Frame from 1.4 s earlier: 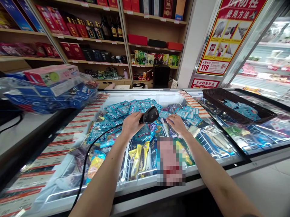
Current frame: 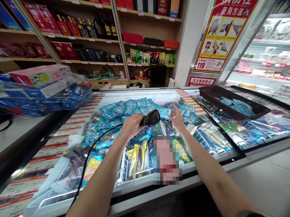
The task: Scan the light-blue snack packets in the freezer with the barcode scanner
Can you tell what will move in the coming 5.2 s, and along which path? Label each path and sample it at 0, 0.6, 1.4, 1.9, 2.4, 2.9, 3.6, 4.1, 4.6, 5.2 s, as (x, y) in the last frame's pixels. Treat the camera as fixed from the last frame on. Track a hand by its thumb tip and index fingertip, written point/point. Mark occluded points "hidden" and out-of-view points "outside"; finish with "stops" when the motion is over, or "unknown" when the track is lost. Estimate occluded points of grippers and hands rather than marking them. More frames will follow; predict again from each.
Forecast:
black corded barcode scanner: (150, 119) (152, 119) (153, 120) (153, 120) (150, 117) (148, 116) (144, 115) (138, 117) (130, 116) (127, 117)
light-blue snack packet: (165, 113) (166, 112) (166, 112) (166, 112) (172, 109) (180, 112) (177, 111) stops
left hand: (144, 124)/(146, 118) (145, 125)/(147, 119) (146, 125)/(148, 118) (146, 125)/(148, 119) (144, 123)/(145, 117) (143, 122)/(144, 116) (139, 121)/(140, 115) (132, 122)/(134, 116) (124, 123)/(124, 116) (121, 123)/(121, 117)
right hand: (169, 114)/(173, 105) (170, 115)/(172, 107) (170, 115)/(172, 107) (170, 115)/(172, 107) (178, 112)/(183, 105) (183, 115)/(186, 112) (180, 115)/(181, 110) (178, 114)/(177, 111) (167, 119)/(166, 118) (146, 126)/(145, 122)

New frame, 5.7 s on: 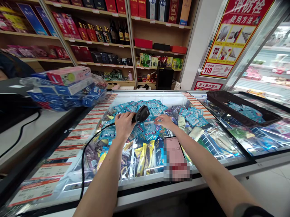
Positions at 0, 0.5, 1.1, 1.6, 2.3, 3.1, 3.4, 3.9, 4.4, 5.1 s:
black corded barcode scanner: (141, 115) (146, 115) (157, 115) (163, 117) (163, 117) (164, 118) (165, 118) (162, 117) (162, 117) (160, 115)
light-blue snack packet: (150, 127) (170, 118) (172, 113) (173, 111) (173, 113) (174, 112) (174, 112) (175, 111) (190, 111) (191, 112)
left hand: (136, 120)/(136, 115) (141, 121)/(142, 115) (151, 121)/(152, 115) (158, 122)/(159, 116) (157, 123)/(159, 116) (158, 123)/(160, 117) (158, 123)/(160, 117) (157, 122)/(158, 116) (157, 122)/(158, 116) (154, 120)/(155, 114)
right hand: (154, 123)/(155, 122) (175, 118)/(175, 114) (178, 115)/(178, 116) (177, 116)/(178, 114) (176, 116)/(178, 115) (176, 116)/(178, 116) (176, 116)/(178, 115) (178, 115)/(180, 114) (195, 114)/(198, 112) (189, 116)/(190, 112)

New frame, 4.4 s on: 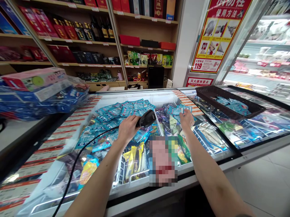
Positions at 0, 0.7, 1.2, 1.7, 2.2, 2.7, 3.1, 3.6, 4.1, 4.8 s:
black corded barcode scanner: (146, 119) (143, 117) (133, 123) (132, 123) (135, 123) (139, 124) (142, 124) stops
light-blue snack packet: hidden hidden hidden (146, 121) (148, 119) (155, 114) (155, 114) (155, 114) (154, 115) (152, 115)
left hand: (140, 125)/(141, 119) (137, 123)/(138, 117) (127, 128)/(129, 123) (125, 129)/(127, 122) (128, 129)/(130, 123) (131, 131)/(134, 124) (135, 130)/(137, 123) stops
right hand: (182, 113)/(185, 110) (176, 115)/(177, 111) (162, 120)/(161, 115) (153, 123)/(145, 120) (151, 122)/(156, 115) (159, 118)/(162, 109) (160, 117)/(160, 116) stops

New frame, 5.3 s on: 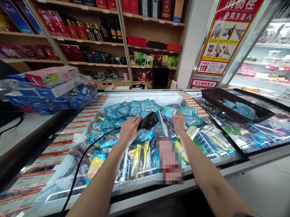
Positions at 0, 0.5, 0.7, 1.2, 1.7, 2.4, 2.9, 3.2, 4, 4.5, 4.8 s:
black corded barcode scanner: (149, 121) (143, 118) (139, 117) (136, 116) (136, 116) (142, 119) (145, 121) (146, 122) (147, 122) stops
light-blue snack packet: (169, 112) (175, 112) (178, 116) stops
light-blue snack packet: hidden hidden hidden hidden (152, 116) (161, 114) stops
left hand: (142, 128)/(144, 120) (136, 125)/(137, 119) (134, 124)/(134, 118) (131, 124)/(131, 117) (131, 124)/(131, 118) (136, 125)/(137, 119) (139, 128)/(140, 121) (139, 128)/(141, 120) (140, 128)/(142, 121) (142, 128)/(144, 121) (142, 129)/(145, 121)
right hand: (174, 116)/(177, 111) (174, 117)/(174, 114) (175, 117)/(175, 116) (158, 119)/(159, 116) (150, 121)/(153, 113) (163, 118)/(166, 112) (163, 117)/(165, 117) stops

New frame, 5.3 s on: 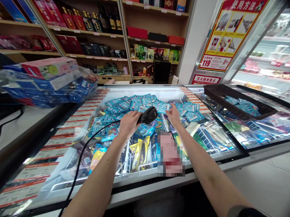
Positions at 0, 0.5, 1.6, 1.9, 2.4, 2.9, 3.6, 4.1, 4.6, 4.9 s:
black corded barcode scanner: (148, 116) (135, 110) (134, 111) (137, 112) (145, 116) (147, 117) (149, 117) (149, 118) (144, 114) (139, 111)
light-blue snack packet: (164, 108) (169, 111) (173, 111) hidden hidden hidden hidden hidden hidden hidden
light-blue snack packet: hidden hidden (145, 112) (156, 111) (159, 112) (164, 109) (164, 110) (164, 110) (169, 108) (174, 109)
left hand: (141, 122)/(143, 114) (130, 118)/(130, 111) (129, 118)/(128, 111) (132, 119)/(132, 112) (138, 122)/(140, 115) (141, 123)/(142, 115) (143, 124)/(144, 116) (142, 124)/(144, 116) (138, 120)/(139, 114) (134, 118)/(134, 112)
right hand: (167, 111)/(170, 104) (167, 112)/(167, 110) (143, 117)/(146, 107) (157, 114)/(159, 109) (162, 114)/(165, 111) (167, 111)/(169, 112) (166, 112)/(168, 114) (166, 112)/(166, 113) (172, 110)/(176, 105) (176, 111)/(178, 107)

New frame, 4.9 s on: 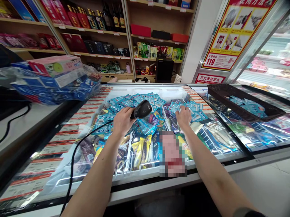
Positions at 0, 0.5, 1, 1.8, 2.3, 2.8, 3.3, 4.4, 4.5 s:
black corded barcode scanner: (142, 110) (139, 109) (136, 108) (136, 108) (137, 109) (141, 111) (147, 114) (151, 115) (151, 116)
light-blue snack packet: hidden hidden hidden (149, 109) (149, 110) (160, 110) (165, 108) stops
left hand: (136, 117)/(136, 110) (134, 117)/(134, 111) (131, 116)/(130, 109) (130, 116)/(130, 109) (131, 117)/(131, 110) (135, 117)/(135, 111) (140, 120)/(142, 113) (144, 122)/(145, 114) (144, 122)/(145, 114)
right hand: (178, 110)/(181, 107) (175, 112)/(174, 112) (175, 110)/(175, 110) (150, 113)/(155, 110) (148, 113)/(155, 112) (162, 111)/(164, 109) (168, 111)/(169, 110) stops

